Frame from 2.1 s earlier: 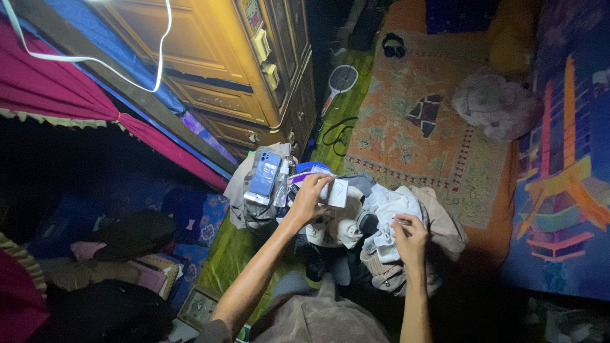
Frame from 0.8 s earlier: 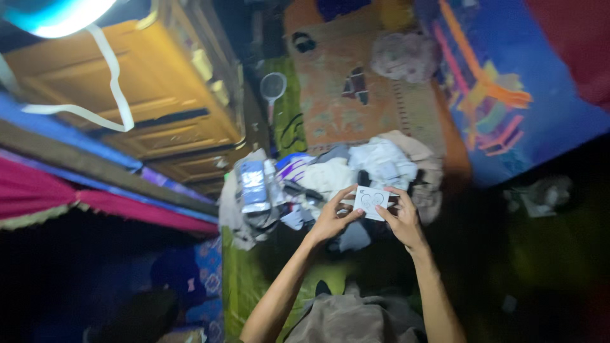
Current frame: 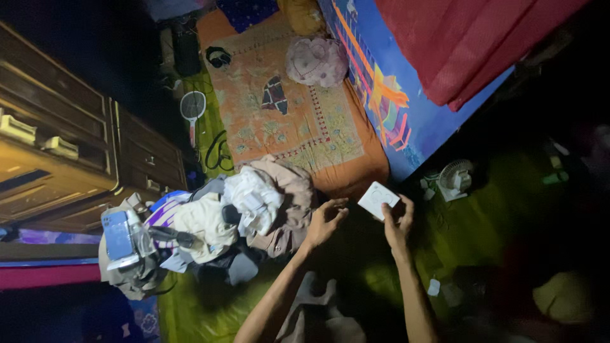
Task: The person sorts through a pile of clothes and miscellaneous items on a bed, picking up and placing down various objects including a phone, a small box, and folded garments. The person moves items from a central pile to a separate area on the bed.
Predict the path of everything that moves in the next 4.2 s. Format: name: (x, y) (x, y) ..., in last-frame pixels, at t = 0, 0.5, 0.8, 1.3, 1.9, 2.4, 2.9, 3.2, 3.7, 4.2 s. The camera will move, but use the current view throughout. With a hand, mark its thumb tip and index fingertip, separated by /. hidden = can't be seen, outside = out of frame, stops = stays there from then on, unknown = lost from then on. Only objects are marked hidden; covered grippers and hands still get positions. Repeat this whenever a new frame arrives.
small white box: (378, 201) (379, 163) (387, 136) (369, 149) (365, 159) (370, 147) stops
black rounded case: (231, 214) (231, 214) (231, 214) (231, 214) (231, 214) (231, 214) (231, 214) (231, 214) (231, 214) (236, 203)
left hand: (346, 211)/(346, 200) (365, 170)/(362, 166) (372, 144)/(371, 142) (365, 157)/(362, 155) (364, 174)/(366, 164) (380, 151)/(377, 145) (377, 161)/(380, 141) (340, 182)/(339, 165) (231, 244)/(219, 236) (168, 259)/(159, 256)
right hand: (385, 207)/(397, 196) (382, 176)/(392, 163) (389, 149)/(398, 138) (370, 154)/(374, 149) (365, 161)/(373, 156) (376, 150)/(379, 146) (385, 144)/(381, 135) (358, 165)/(354, 161) (282, 208)/(276, 200) (233, 216)/(232, 193)

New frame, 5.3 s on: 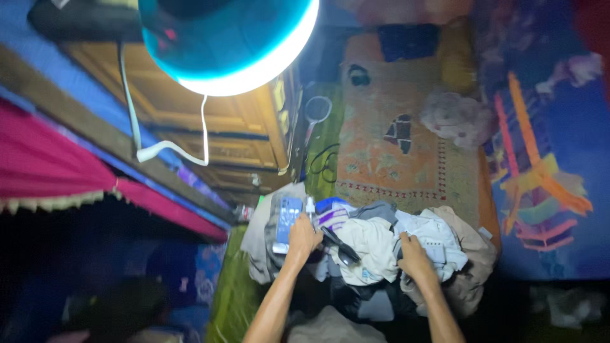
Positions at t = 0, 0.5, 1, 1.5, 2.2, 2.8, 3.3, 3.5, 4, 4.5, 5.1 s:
small clear spray bottle: (311, 212) (337, 202) (424, 268) (535, 308) (597, 249) (586, 217) (501, 212) (489, 214) (488, 227) (504, 215) (504, 215)
black rounded case: (399, 248) (404, 228) (480, 309) outside outside (587, 254) (515, 233) (497, 235) (497, 234) (523, 229) (523, 229)
left hand: (318, 229)/(305, 220) (341, 218)/(333, 198) (421, 277)/(413, 252) (502, 313)/(495, 287) (553, 261)/(552, 241) (560, 232)/(546, 217) (490, 224)/(481, 213) (482, 226)/(474, 215) (479, 235)/(475, 225) (496, 233)/(491, 224) (573, 234)/(570, 228)
right hand: (401, 263)/(403, 235) (401, 236)/(417, 219) (505, 316)/(485, 308) outside outside (573, 251)/(570, 253) (504, 232)/(516, 225) (489, 233)/(497, 234) (483, 237)/(488, 237) (502, 237)/(504, 236) (574, 232)/(569, 233)

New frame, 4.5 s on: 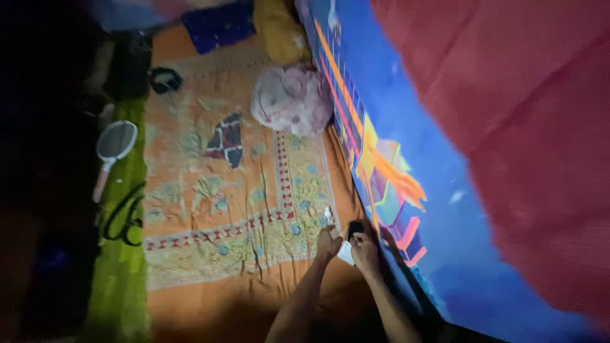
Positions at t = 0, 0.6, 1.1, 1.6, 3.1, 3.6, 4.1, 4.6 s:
left hand: (342, 234)/(334, 221) (374, 262)/(372, 245) outside unknown
right hand: (351, 237)/(355, 232) (377, 256)/(375, 255) outside unknown

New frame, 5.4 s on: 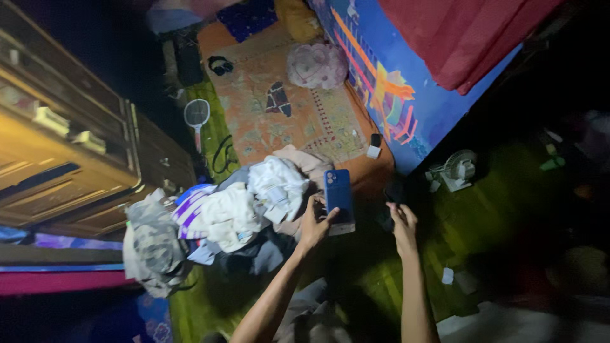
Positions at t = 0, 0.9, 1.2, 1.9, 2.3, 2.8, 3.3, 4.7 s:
blue phone stacked on a white phone: (338, 198) (393, 129) (388, 127) (356, 127) (349, 132) (354, 141) (360, 130) (354, 122)
black sunglasses: (392, 205) (438, 124) (433, 110) (392, 119) (376, 135) (369, 140) (370, 138) (365, 129)
left hand: (337, 209)/(326, 205) (396, 136)/(384, 133) (392, 133)/(381, 133) (362, 129)/(353, 130) (351, 135)/(345, 134) (354, 143)/(349, 142) (359, 131)/(357, 132) (364, 150)/(364, 149)
right hand: (394, 208)/(388, 207) (444, 124)/(448, 119) (441, 108)/(442, 106) (394, 110)/(397, 119) (374, 129)/(377, 130) (370, 136)/(374, 140) (375, 143)/(375, 142) (397, 128)/(393, 130)

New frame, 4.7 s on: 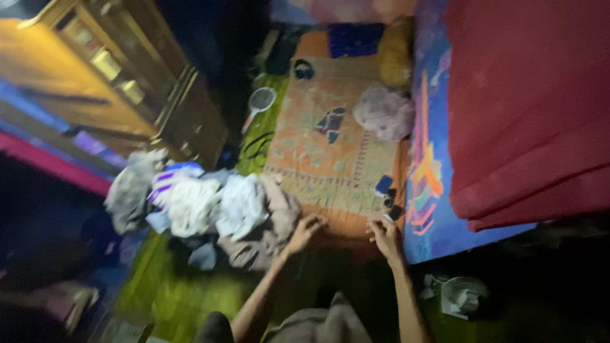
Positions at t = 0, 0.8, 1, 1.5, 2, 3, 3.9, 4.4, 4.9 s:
camouflage cap: (132, 193) (132, 193) (132, 193) (132, 193) (139, 178) (144, 161) (236, 254) (297, 266) (369, 273)
left hand: (323, 221)/(325, 220) (165, 246)/(164, 241) (121, 243)/(121, 238) (90, 216)/(89, 214) (109, 191)/(106, 189) (89, 167)/(101, 162) (186, 231)/(190, 215) (267, 233)/(270, 220) (329, 253)/(344, 226)
right hand: (371, 221)/(368, 221) (232, 237)/(232, 232) (192, 233)/(194, 227) (174, 204)/(178, 197) (143, 169)/(149, 159) (151, 134)/(152, 133) (267, 282)/(279, 276) (326, 298)/(339, 298) (395, 312)/(403, 313)

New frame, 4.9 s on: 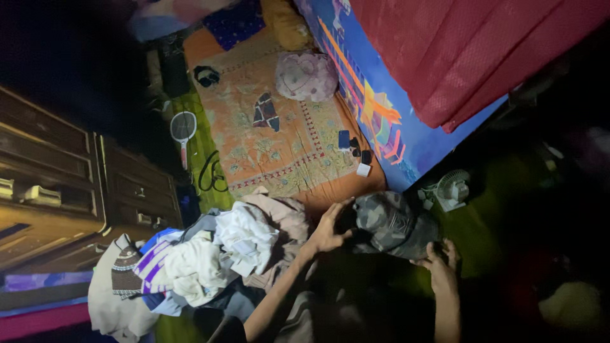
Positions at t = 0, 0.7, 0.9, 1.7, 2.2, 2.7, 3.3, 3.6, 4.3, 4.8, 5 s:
camouflage cap: (391, 225) (397, 158) (372, 159) (337, 157) (331, 157) (329, 154) (325, 143) stops
left hand: (349, 233)/(346, 202) (360, 177)/(346, 165) (355, 175)/(346, 170) (331, 165)/(317, 159) (334, 169)/(319, 159) (333, 170)/(332, 166) (344, 154)/(345, 151) (348, 174)/(348, 169) (270, 244)/(265, 239) (166, 332)/(161, 330) (135, 342)/(129, 341)
right hand: (430, 241)/(434, 236) (408, 177)/(426, 170) (393, 178)/(405, 170) (349, 169)/(350, 167) (339, 168)/(343, 164) (336, 165)/(336, 161) (359, 156)/(357, 149) (366, 154)/(363, 149) (330, 215)/(326, 208) (235, 247)/(232, 237) (202, 257)/(198, 245)

